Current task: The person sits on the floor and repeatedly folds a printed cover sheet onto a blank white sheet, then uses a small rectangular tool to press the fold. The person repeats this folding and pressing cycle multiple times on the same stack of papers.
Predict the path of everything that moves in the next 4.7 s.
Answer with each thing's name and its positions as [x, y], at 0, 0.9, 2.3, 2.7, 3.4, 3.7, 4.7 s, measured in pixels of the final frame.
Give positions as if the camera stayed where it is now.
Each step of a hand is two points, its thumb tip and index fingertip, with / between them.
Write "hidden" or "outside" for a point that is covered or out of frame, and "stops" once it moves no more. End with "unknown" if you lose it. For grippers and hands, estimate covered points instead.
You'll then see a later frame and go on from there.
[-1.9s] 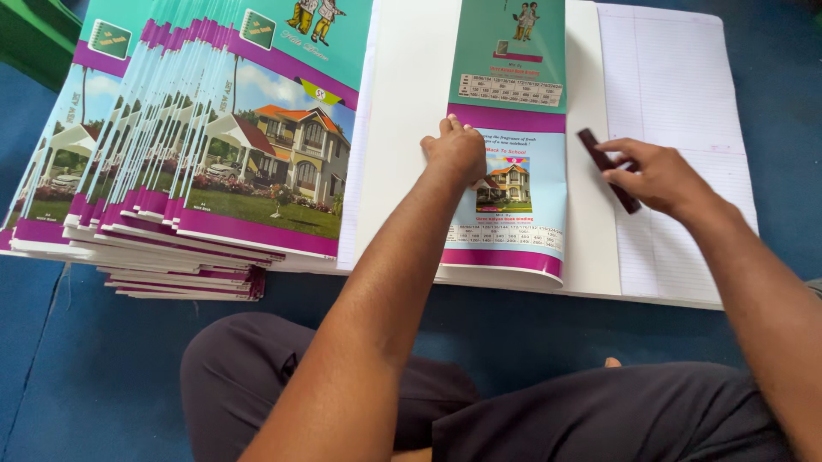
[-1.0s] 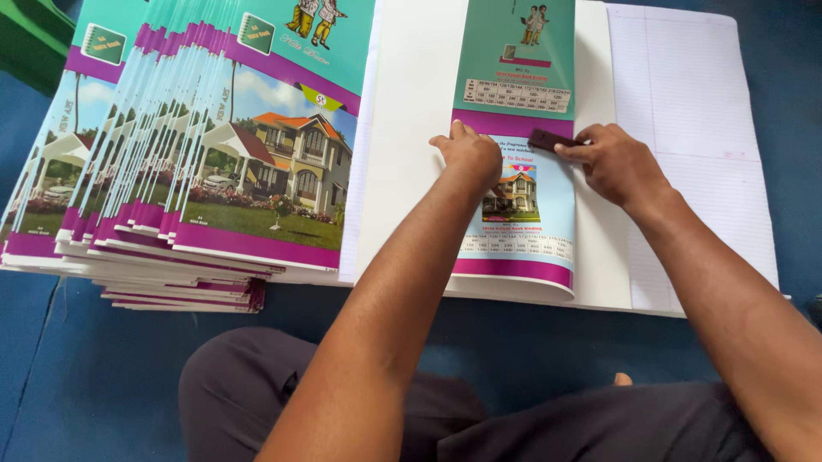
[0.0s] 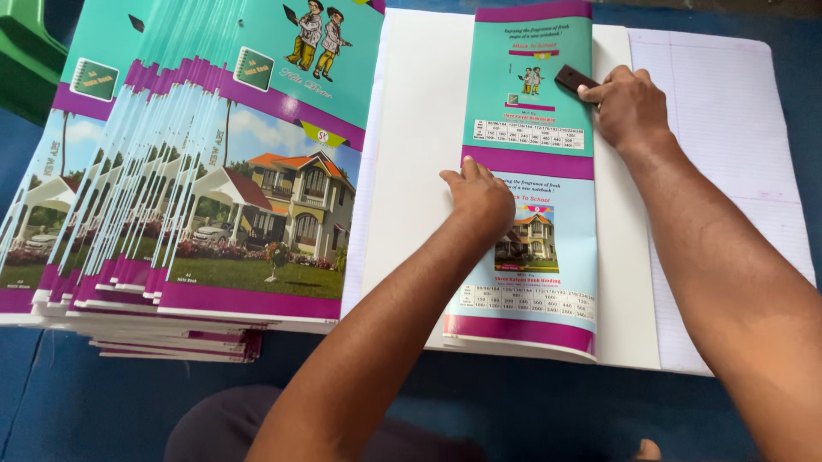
dark brown rectangular pressing tool: [587, 89] [589, 33] [573, 144] [566, 201] [564, 290] [561, 317] [640, 273]
folded teal and purple printed cover: [528, 167] [530, 173] [521, 159] [521, 158] [519, 156] [520, 156] [514, 152]
left hand: [499, 226]/[493, 176] [499, 246]/[493, 183] [491, 219]/[477, 162] [489, 215]/[475, 160] [495, 217]/[476, 167] [496, 215]/[474, 165] [512, 220]/[510, 200]
right hand: [584, 96]/[578, 95] [585, 38]/[584, 40] [592, 153]/[572, 134] [591, 204]/[563, 185] [589, 282]/[561, 268] [585, 312]/[565, 302] [645, 286]/[626, 247]

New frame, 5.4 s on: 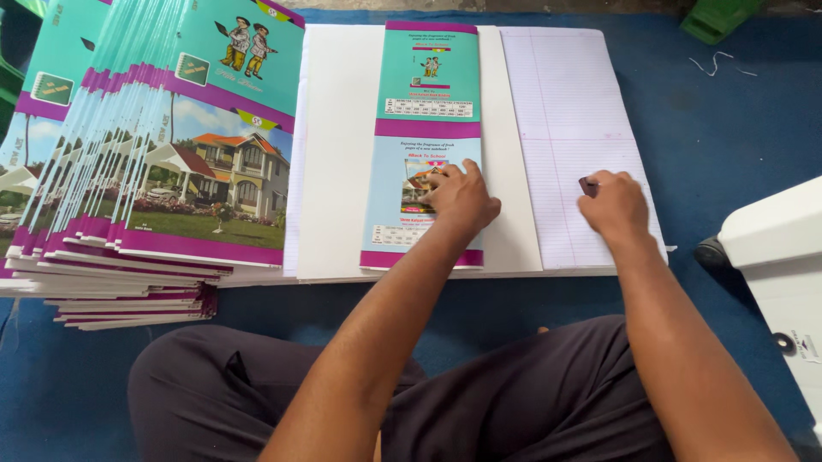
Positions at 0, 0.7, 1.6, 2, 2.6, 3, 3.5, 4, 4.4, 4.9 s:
dark brown rectangular pressing tool: [590, 189] [559, 235] stops
folded teal and purple printed cover: [428, 132] [416, 117] [324, 116] [252, 126] [242, 131] [237, 129] [234, 121] stops
white-backed printed cover sheet: hidden [418, 149] [418, 149] [418, 149] [420, 149] [435, 146] [436, 148] [435, 148] [440, 147] [444, 144]
stack of white-backed cover sheets: [360, 144] [360, 144] [360, 144] [360, 144] [414, 156] [420, 156] [515, 269] stops
left hand: [489, 204]/[464, 164] [456, 160]/[455, 156] [302, 113]/[311, 99] [218, 124]/[218, 88] [187, 149]/[190, 116] [186, 154]/[181, 123] [265, 164]/[254, 149] [367, 208]/[336, 184] [366, 211]/[345, 183] [360, 203]/[371, 185]
right hand: [582, 201]/[590, 181] [508, 209]/[538, 198] [511, 207]/[539, 187] [514, 207]/[541, 191] [516, 205]/[533, 199] [532, 206]/[549, 199] [535, 211]/[554, 211] [540, 206]/[563, 203] [555, 175]/[560, 177] [561, 169]/[557, 164]

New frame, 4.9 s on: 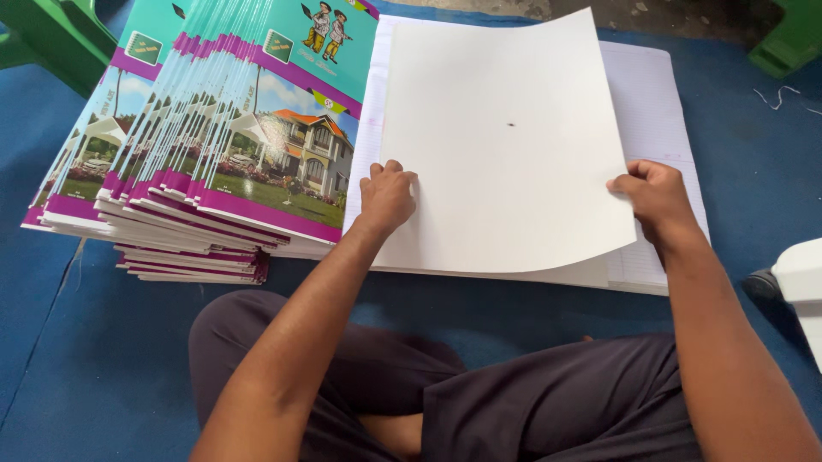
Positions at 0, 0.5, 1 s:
white-backed printed cover sheet: [498, 146] [517, 147] [492, 147]
left hand: [402, 196]/[415, 179] [440, 204]/[447, 187] [437, 188]/[440, 186]
right hand: [613, 184]/[608, 180] [646, 177]/[639, 149] [569, 161]/[569, 145]

